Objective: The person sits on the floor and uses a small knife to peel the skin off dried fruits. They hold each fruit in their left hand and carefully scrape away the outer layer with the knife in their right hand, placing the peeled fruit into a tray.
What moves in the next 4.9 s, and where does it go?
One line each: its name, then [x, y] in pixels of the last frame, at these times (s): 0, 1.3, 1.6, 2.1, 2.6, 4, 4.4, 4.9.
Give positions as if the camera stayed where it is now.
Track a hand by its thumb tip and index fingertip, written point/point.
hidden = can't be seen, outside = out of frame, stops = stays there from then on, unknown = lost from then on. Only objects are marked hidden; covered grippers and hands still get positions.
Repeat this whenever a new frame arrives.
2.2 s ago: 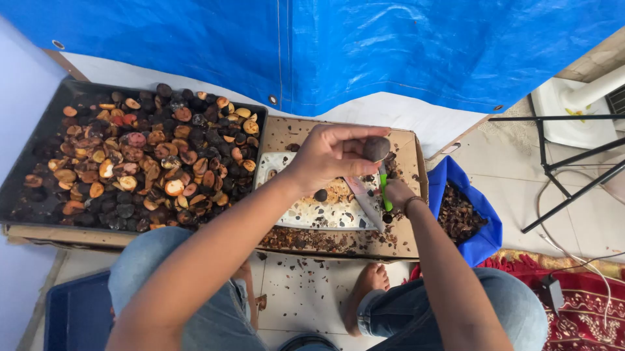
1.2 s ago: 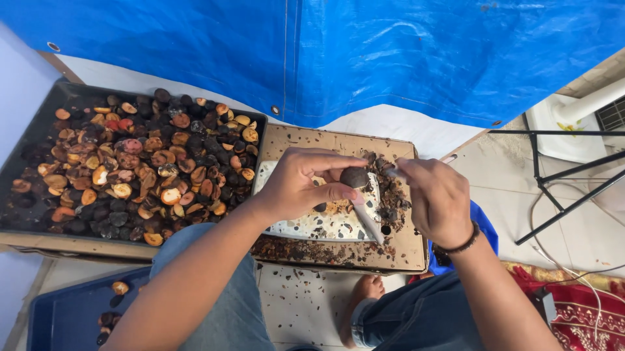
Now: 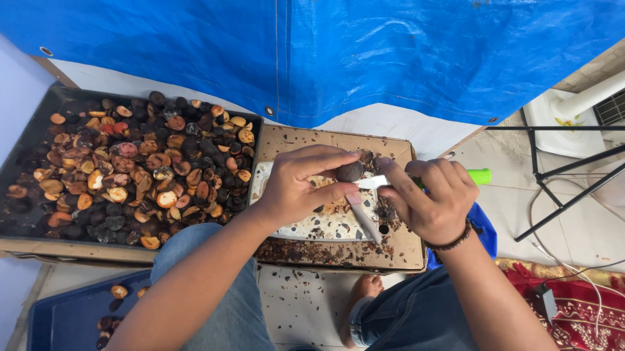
green-handled knife: [418, 180] [416, 185] [416, 185] [393, 185] [387, 177] [400, 175] stops
round dark-skinned dried fruit: [350, 172] [355, 179] [359, 183] [356, 182] [350, 177] [362, 169] [358, 168] [360, 163]
left hand: [352, 188]/[354, 154] [358, 202]/[364, 165] [356, 200]/[371, 173] [350, 186]/[368, 169] [348, 178]/[364, 164] [364, 182]/[367, 153] [365, 186]/[360, 149] [357, 173]/[358, 156]
right hand: [382, 189]/[383, 161] [382, 198]/[384, 170] [385, 199]/[384, 169] [387, 193]/[375, 176] [386, 173]/[374, 195] [383, 160]/[380, 160] [365, 171]/[369, 154] [356, 169]/[371, 152]

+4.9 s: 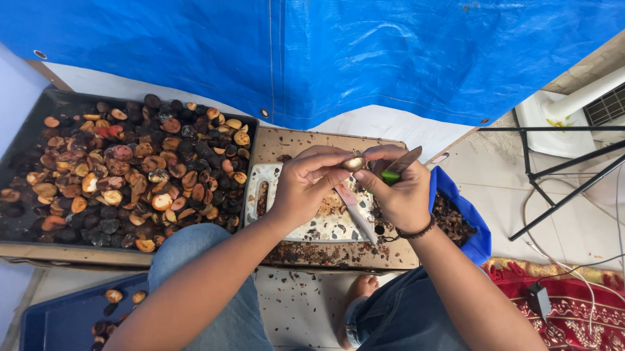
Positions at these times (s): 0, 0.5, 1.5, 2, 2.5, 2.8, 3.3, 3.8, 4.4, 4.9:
green-handled knife: [394, 172] [393, 176] [378, 175] [377, 174] [377, 175] [377, 174] [376, 178] [373, 172] [384, 178] [391, 184]
round dark-skinned dried fruit: [353, 164] [350, 169] [331, 159] [332, 165] [330, 165] [330, 167] [334, 168] [340, 166] [348, 167] [348, 173]
left hand: [351, 174]/[352, 157] [348, 174]/[349, 160] [341, 164]/[344, 141] [343, 169]/[343, 151] [342, 170]/[340, 148] [341, 169]/[342, 155] [344, 175]/[344, 153] [343, 170]/[350, 142] [349, 181]/[348, 149] [354, 189]/[350, 159]
right hand: [350, 169]/[364, 153] [351, 177]/[356, 166] [363, 172]/[349, 161] [357, 172]/[350, 159] [355, 171]/[349, 160] [355, 170]/[349, 160] [358, 176]/[352, 166] [375, 173]/[355, 156] [364, 164]/[357, 159] [367, 168]/[361, 166]

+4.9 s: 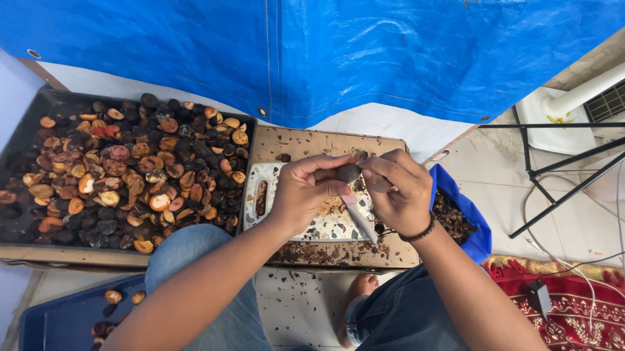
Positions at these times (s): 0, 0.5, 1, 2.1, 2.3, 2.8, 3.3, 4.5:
green-handled knife: [391, 183] [400, 172] [403, 171] [404, 173] [405, 173] [388, 171] [377, 191] [384, 169]
right hand: [367, 167]/[360, 166] [370, 191]/[372, 166] [367, 189]/[377, 164] [364, 190]/[377, 161] [365, 189]/[379, 159] [373, 187]/[368, 155] [354, 170]/[352, 171] [373, 158]/[375, 157]

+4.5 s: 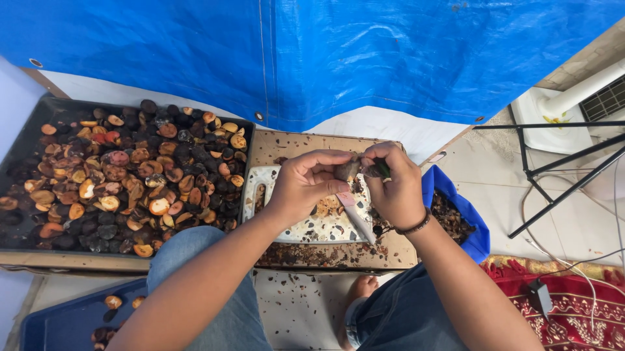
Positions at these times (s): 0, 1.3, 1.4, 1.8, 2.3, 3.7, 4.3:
round dark-skinned dried fruit: [347, 170] [333, 155] stops
left hand: [354, 188]/[350, 160] [343, 172]/[335, 143] [342, 171]/[334, 144] stops
right hand: [368, 159]/[369, 158] [356, 169]/[359, 159] [355, 169]/[360, 159] stops

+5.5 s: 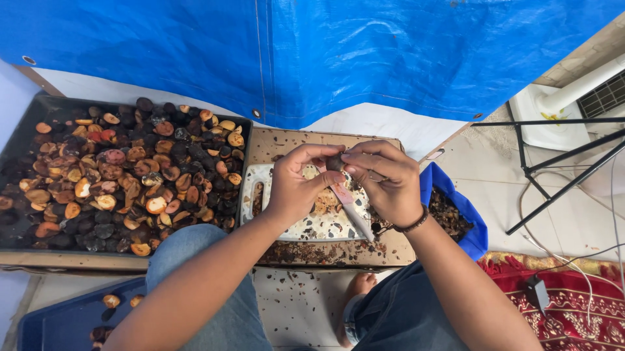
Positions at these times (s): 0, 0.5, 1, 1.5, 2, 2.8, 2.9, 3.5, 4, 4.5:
green-handled knife: [381, 178] [377, 157] [384, 148] [393, 141] [384, 151] [384, 150] [384, 151] [394, 150] stops
round dark-skinned dried fruit: [336, 163] [351, 157] [355, 158] [357, 159] [351, 151] [342, 144] [342, 142] [338, 143] stops
left hand: [351, 178]/[338, 151] [359, 168]/[352, 144] [362, 175]/[357, 147] [363, 175]/[359, 147] [357, 169]/[350, 140] [351, 158]/[345, 129] [350, 157]/[345, 128] [350, 157]/[345, 130] [350, 158]/[344, 132] [351, 161]/[347, 136]
right hand: [344, 164]/[343, 159] [360, 144]/[359, 148] [368, 137]/[364, 141] [377, 131]/[373, 130] [371, 138]/[360, 136] [357, 152]/[360, 137] [370, 150]/[358, 142] [355, 153]/[361, 134] stops

